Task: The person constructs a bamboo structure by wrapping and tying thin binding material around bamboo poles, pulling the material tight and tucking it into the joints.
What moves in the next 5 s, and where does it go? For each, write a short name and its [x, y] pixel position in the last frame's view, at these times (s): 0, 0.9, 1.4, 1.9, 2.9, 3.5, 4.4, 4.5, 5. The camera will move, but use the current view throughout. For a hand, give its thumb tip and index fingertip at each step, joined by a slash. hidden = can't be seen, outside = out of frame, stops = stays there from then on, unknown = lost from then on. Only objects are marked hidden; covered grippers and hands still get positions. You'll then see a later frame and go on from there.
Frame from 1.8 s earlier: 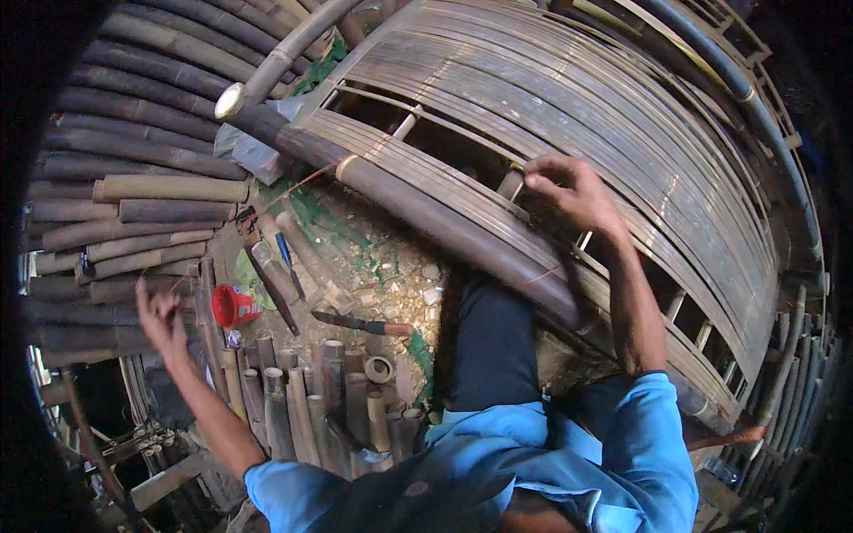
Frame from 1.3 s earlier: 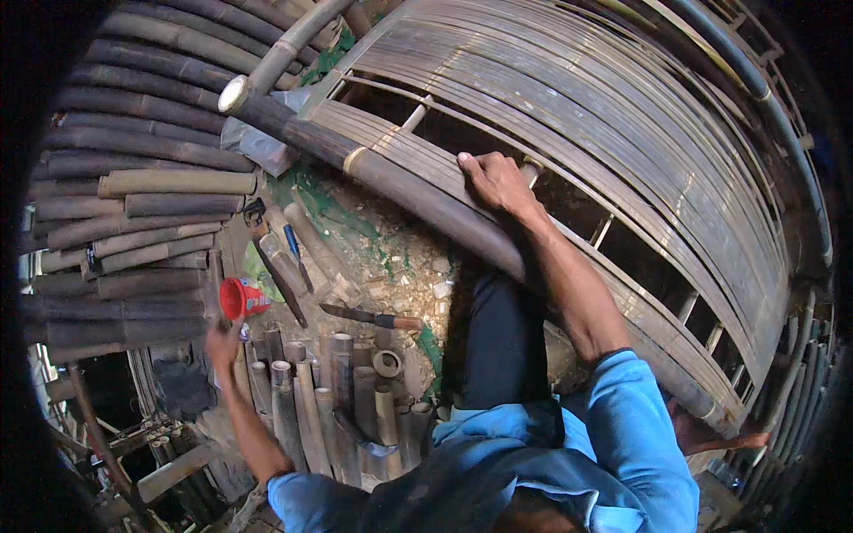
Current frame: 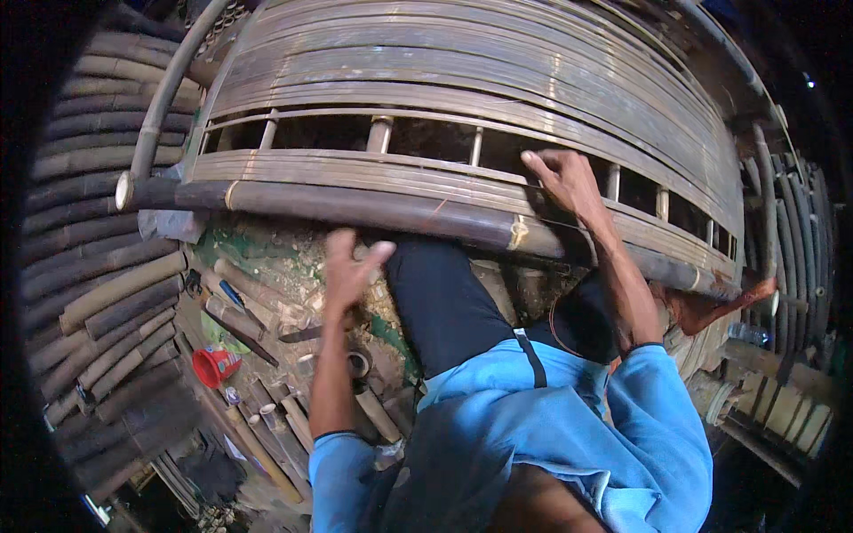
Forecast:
thin orange binding string: [439, 208] [412, 172] [424, 180] [464, 147] [427, 189] [387, 213] [415, 261] [421, 245] [475, 202]
left hand: [384, 249]/[352, 231] [402, 134]/[403, 128] [453, 151]/[443, 150] [462, 138]/[465, 99] [267, 300]/[245, 293] [314, 233]/[335, 269] [337, 301]/[351, 338] [339, 295]/[349, 329] [348, 299]/[316, 285]
right hand: [525, 155]/[536, 163] [472, 169]/[476, 151] [455, 167]/[452, 159] [491, 152]/[482, 160] [519, 177]/[524, 181] [513, 177]/[534, 196] [423, 257]/[444, 231] [422, 188]/[434, 155] [559, 121]/[559, 136]

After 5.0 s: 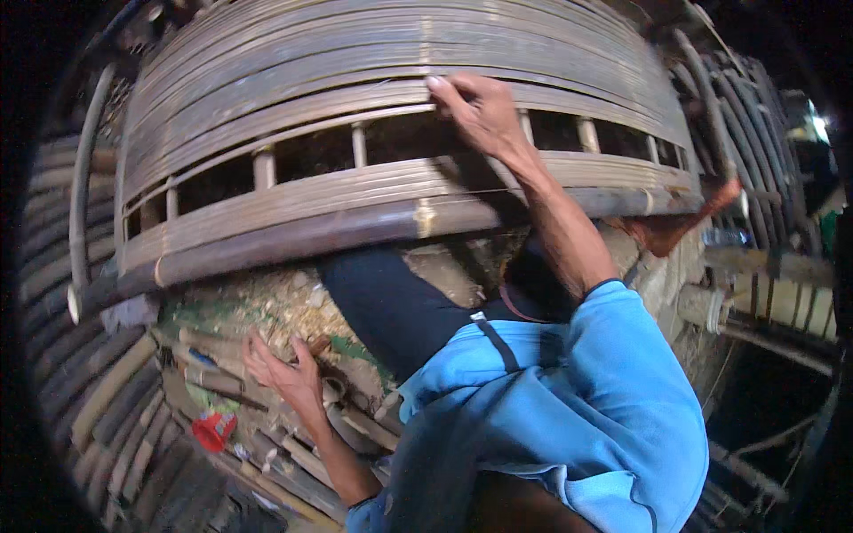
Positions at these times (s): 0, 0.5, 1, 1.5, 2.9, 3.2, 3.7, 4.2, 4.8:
thin orange binding string: [518, 185] [505, 191] [350, 200] [468, 179] [455, 176] [483, 167] [501, 200] [487, 265] [509, 171]
left hand: [289, 334]/[257, 332] [523, 222]/[529, 227] [115, 322]/[125, 326] [482, 136]/[478, 131] [294, 256]/[275, 272] [478, 184]/[463, 179] [477, 246]/[467, 273] [490, 347]/[465, 370] [356, 248]/[321, 229]
right hand: [431, 84]/[440, 99] [554, 145]/[557, 145] [544, 140]/[541, 130] [509, 147]/[493, 141] [562, 136]/[559, 133] [551, 133]/[550, 134] [552, 151]/[550, 131] [493, 244]/[515, 232] [658, 153]/[656, 161]

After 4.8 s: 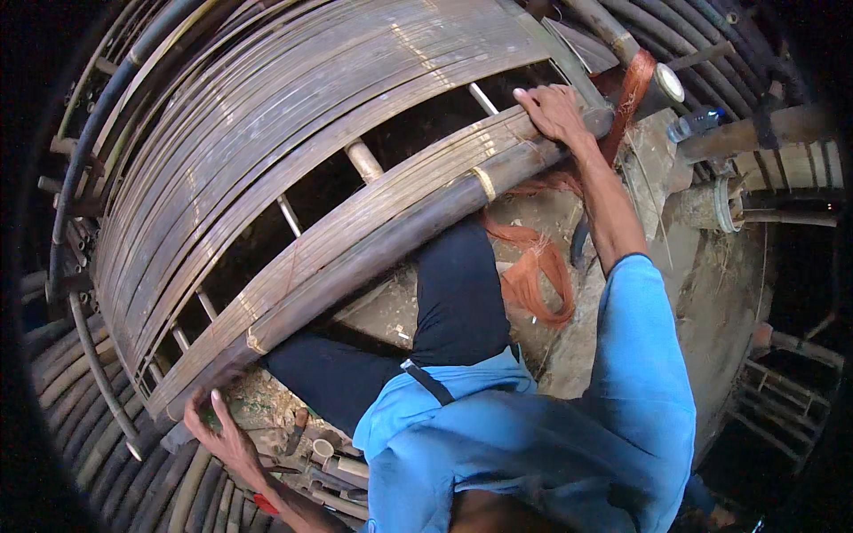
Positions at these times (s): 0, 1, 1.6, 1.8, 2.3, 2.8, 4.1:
thin orange binding string: [517, 137] [481, 119] [500, 150] [501, 149] [505, 133] [452, 126] [381, 379]
left hand: [212, 395]/[195, 390] [457, 169]/[464, 177] [465, 117]/[457, 120] [473, 117]/[470, 124] [496, 218]/[496, 197] [452, 322]/[449, 230] [191, 480]/[199, 493]
right hand: [511, 90]/[526, 97] [533, 102]/[521, 92] [495, 107]/[485, 101] [494, 109]/[491, 110] [551, 206]/[553, 206] [527, 318]/[517, 306] [513, 272]/[519, 262]

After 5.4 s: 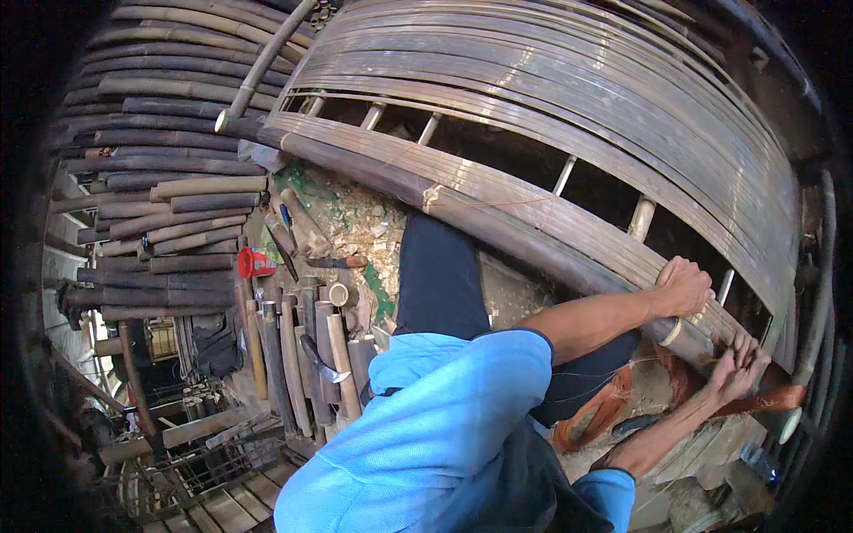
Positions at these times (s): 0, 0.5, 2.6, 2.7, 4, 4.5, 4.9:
thin orange binding string: [693, 349] [677, 330] [677, 330] [677, 330] [688, 307] [693, 292] [690, 252]
long thin bamboo slat: [486, 120] [486, 120] [572, 193] [574, 192] [582, 197] [602, 206] [572, 192]
left hand: [708, 296]/[693, 296] [680, 228]/[688, 217] [537, 180]/[529, 169] [538, 180]/[531, 167] [562, 191]/[559, 177] [696, 304]/[694, 305] [663, 225]/[656, 220]
right hand: [762, 359]/[748, 366] [734, 317]/[734, 315] [747, 307]/[748, 316] [747, 307]/[749, 316] [696, 313]/[711, 320] [726, 297]/[726, 290] [738, 288]/[733, 291]

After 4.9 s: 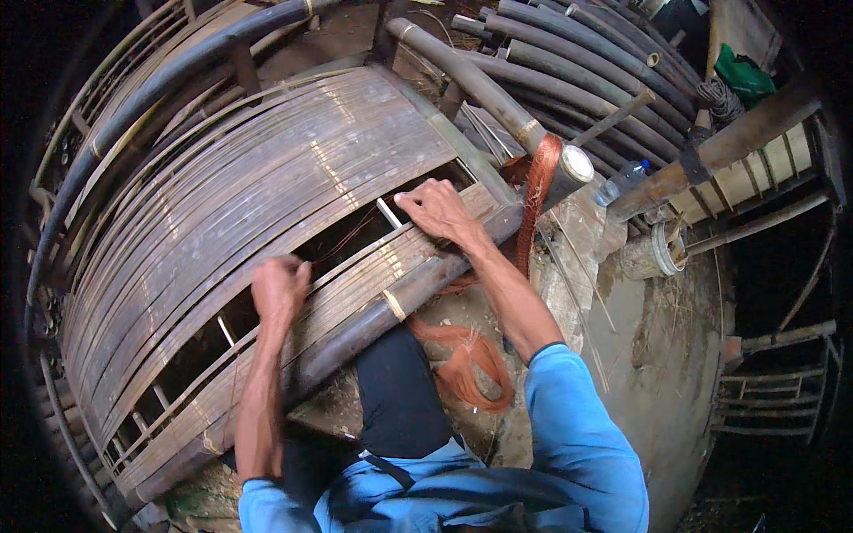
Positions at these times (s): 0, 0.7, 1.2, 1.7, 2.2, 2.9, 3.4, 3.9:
thin orange binding string: [353, 236] [391, 237] [493, 230] [491, 251] [418, 246] [393, 252] [457, 260] [400, 267]
left hand: [305, 266]/[300, 268] [383, 220]/[387, 231] [351, 243]/[339, 250] [367, 248]/[357, 265] [362, 250]/[346, 270] [360, 257]/[355, 267] [288, 319]/[261, 313] [277, 367]/[247, 377]
right hand: [399, 202]/[406, 203] [400, 212]/[401, 217] [659, 249]/[637, 235] [678, 350]/[684, 347] [431, 246]/[448, 230] [397, 261]/[395, 281] [526, 291]/[533, 285] [287, 290]/[290, 270]

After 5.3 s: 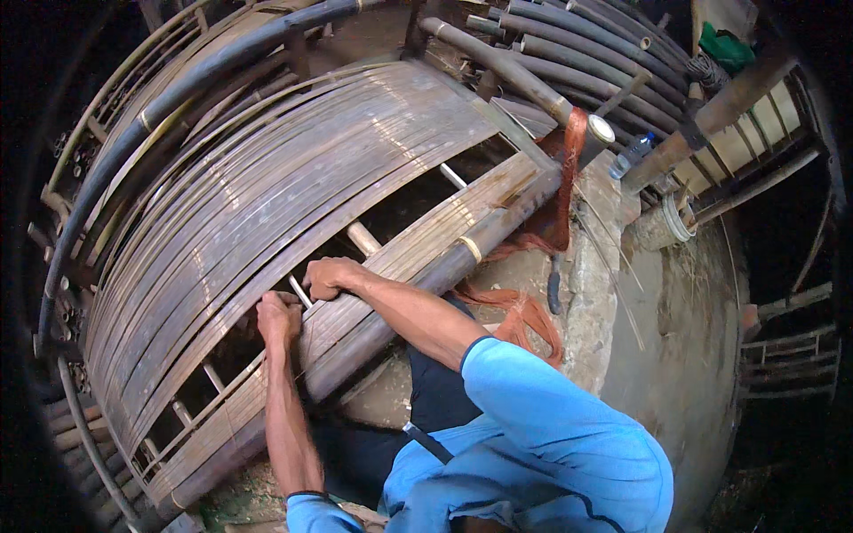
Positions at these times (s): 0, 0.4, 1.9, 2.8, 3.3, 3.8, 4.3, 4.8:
thin orange binding string: [229, 426] [229, 426] [229, 426] [229, 426] [229, 426] [229, 426] [198, 496] [215, 419]
thin orange binding string: [308, 344] [314, 337] [316, 331] [300, 354] [340, 414] [360, 369] [336, 406] [336, 406]
long thin bamboo slat: [304, 316] [304, 316] [295, 317] [292, 326] [283, 332] stops
left hand: [293, 304]/[290, 298] [293, 296]/[287, 290] [261, 528]/outside [264, 425]/[297, 441] [310, 450]/[338, 467] [288, 441]/[262, 451] outside [225, 361]/[224, 357]
right hand: [325, 294]/[313, 288] [318, 280]/[321, 282] [337, 282]/[356, 274] [331, 285]/[355, 280] [339, 413]/[352, 381] [388, 465]/[381, 438] [246, 356]/[244, 341] [242, 355]/[243, 348]

